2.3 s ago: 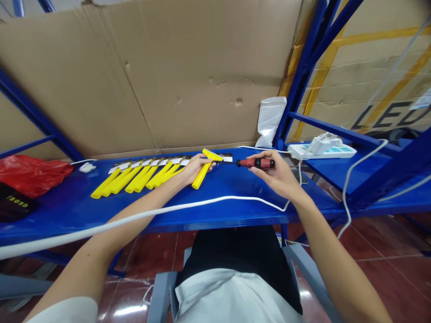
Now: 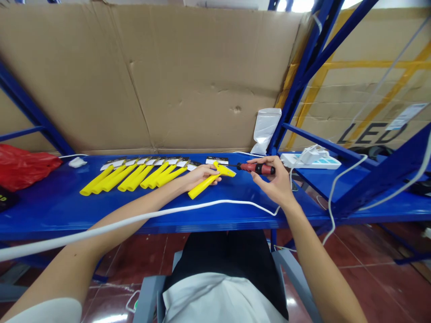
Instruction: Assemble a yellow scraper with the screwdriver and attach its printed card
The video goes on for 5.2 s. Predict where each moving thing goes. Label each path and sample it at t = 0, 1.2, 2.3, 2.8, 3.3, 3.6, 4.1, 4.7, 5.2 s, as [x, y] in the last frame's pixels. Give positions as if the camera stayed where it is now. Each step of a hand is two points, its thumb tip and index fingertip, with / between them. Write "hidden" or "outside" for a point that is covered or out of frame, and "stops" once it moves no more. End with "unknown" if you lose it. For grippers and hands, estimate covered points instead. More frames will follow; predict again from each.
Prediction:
right hand: [250, 173]/[259, 165] [251, 172]/[260, 164] [253, 171]/[263, 161] [248, 173]/[254, 163] [249, 173]/[256, 162] [249, 174]/[259, 159] [250, 172]/[264, 155] [251, 172]/[263, 158] [249, 172]/[262, 160]

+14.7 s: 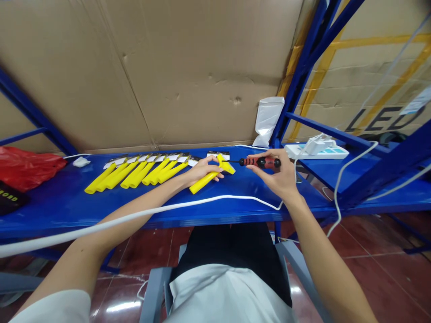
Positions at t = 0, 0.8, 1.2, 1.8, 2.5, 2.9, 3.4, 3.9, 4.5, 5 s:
yellow scraper: [212, 175] [213, 176] [212, 175] [212, 176] [212, 175] [212, 167] [213, 165] [212, 167] [214, 168] [211, 178]
red and black screwdriver: [256, 161] [257, 161] [255, 160] [256, 160] [255, 162] [338, 142] [298, 159] [295, 165] [293, 167] [292, 162]
left hand: [224, 170]/[218, 163] [225, 170]/[219, 164] [225, 169]/[218, 163] [226, 170]/[218, 164] [227, 170]/[219, 164] [222, 161]/[217, 153] [217, 164]/[218, 153] [219, 165]/[220, 153] [223, 160]/[222, 156] [227, 171]/[225, 166]
right hand: [247, 166]/[261, 156] [250, 165]/[263, 154] [248, 167]/[261, 155] [249, 168]/[263, 152] [247, 168]/[261, 155] [326, 140]/[369, 122] [292, 168]/[294, 164] [289, 174]/[290, 171] [286, 176]/[286, 172] [285, 172]/[288, 169]

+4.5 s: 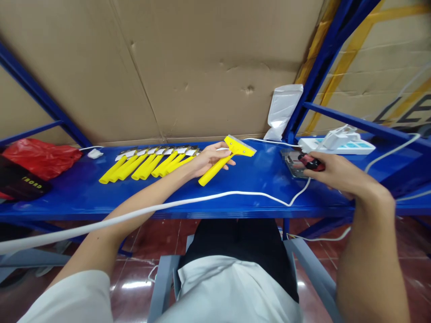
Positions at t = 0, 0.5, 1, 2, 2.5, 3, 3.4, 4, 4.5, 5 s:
yellow scraper: [223, 161] [220, 172] [217, 166] stops
red and black screwdriver: [309, 161] [308, 157] [310, 157] [315, 157] [314, 156] [313, 159] [306, 155] [301, 157] [298, 157] [310, 156]
black and white printed card: [228, 149] [228, 149] [228, 149] [248, 140] [275, 126] [272, 128] [266, 155] [274, 170] [276, 183] [268, 189]
left hand: [232, 153]/[231, 149] [236, 165]/[234, 160] [229, 171]/[231, 156] [246, 147]/[246, 136] [270, 136]/[276, 113] [266, 138]/[266, 123] [256, 161]/[260, 149] [248, 171]/[264, 177] [254, 179]/[263, 186] [235, 178]/[236, 154]
right hand: [300, 171]/[301, 167] [300, 168]/[303, 164] [301, 167]/[304, 163] [305, 166]/[307, 162] [306, 165]/[309, 161] [304, 167]/[306, 163] [295, 164]/[301, 162] [293, 164]/[300, 162] [292, 165]/[299, 161] [300, 163]/[309, 161]

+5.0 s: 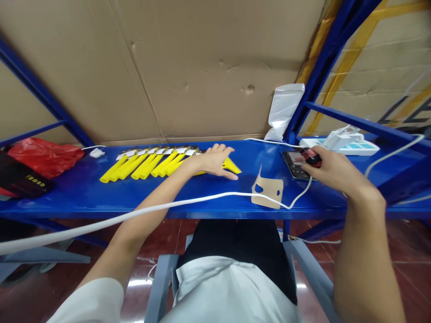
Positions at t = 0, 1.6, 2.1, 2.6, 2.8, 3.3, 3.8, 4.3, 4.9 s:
yellow scraper: [217, 167] [307, 139] [318, 131] [291, 141] [283, 143] [275, 142] [257, 153] [246, 151] [242, 162]
red and black screwdriver: [310, 157] [383, 146] [404, 144] [362, 147] [352, 146] [328, 149] [310, 153] [313, 153] [309, 150]
black and white printed card: [267, 190] [269, 193] [250, 155] [252, 149] [254, 150] [260, 148] [266, 152] [269, 140] [253, 137]
left hand: [234, 178]/[235, 154] [267, 220]/[281, 174] [259, 179]/[253, 129] [262, 177]/[248, 123] [265, 178]/[251, 123] [267, 174]/[256, 123] [261, 172]/[260, 129] [260, 136]/[254, 147] [255, 135]/[248, 159]
right hand: [301, 164]/[310, 163] [339, 139]/[349, 129] [355, 133]/[368, 123] [322, 137]/[331, 132] [312, 138]/[321, 133] [295, 140]/[301, 139] [279, 144]/[285, 145] [289, 142]/[284, 143] [279, 146]/[283, 142]

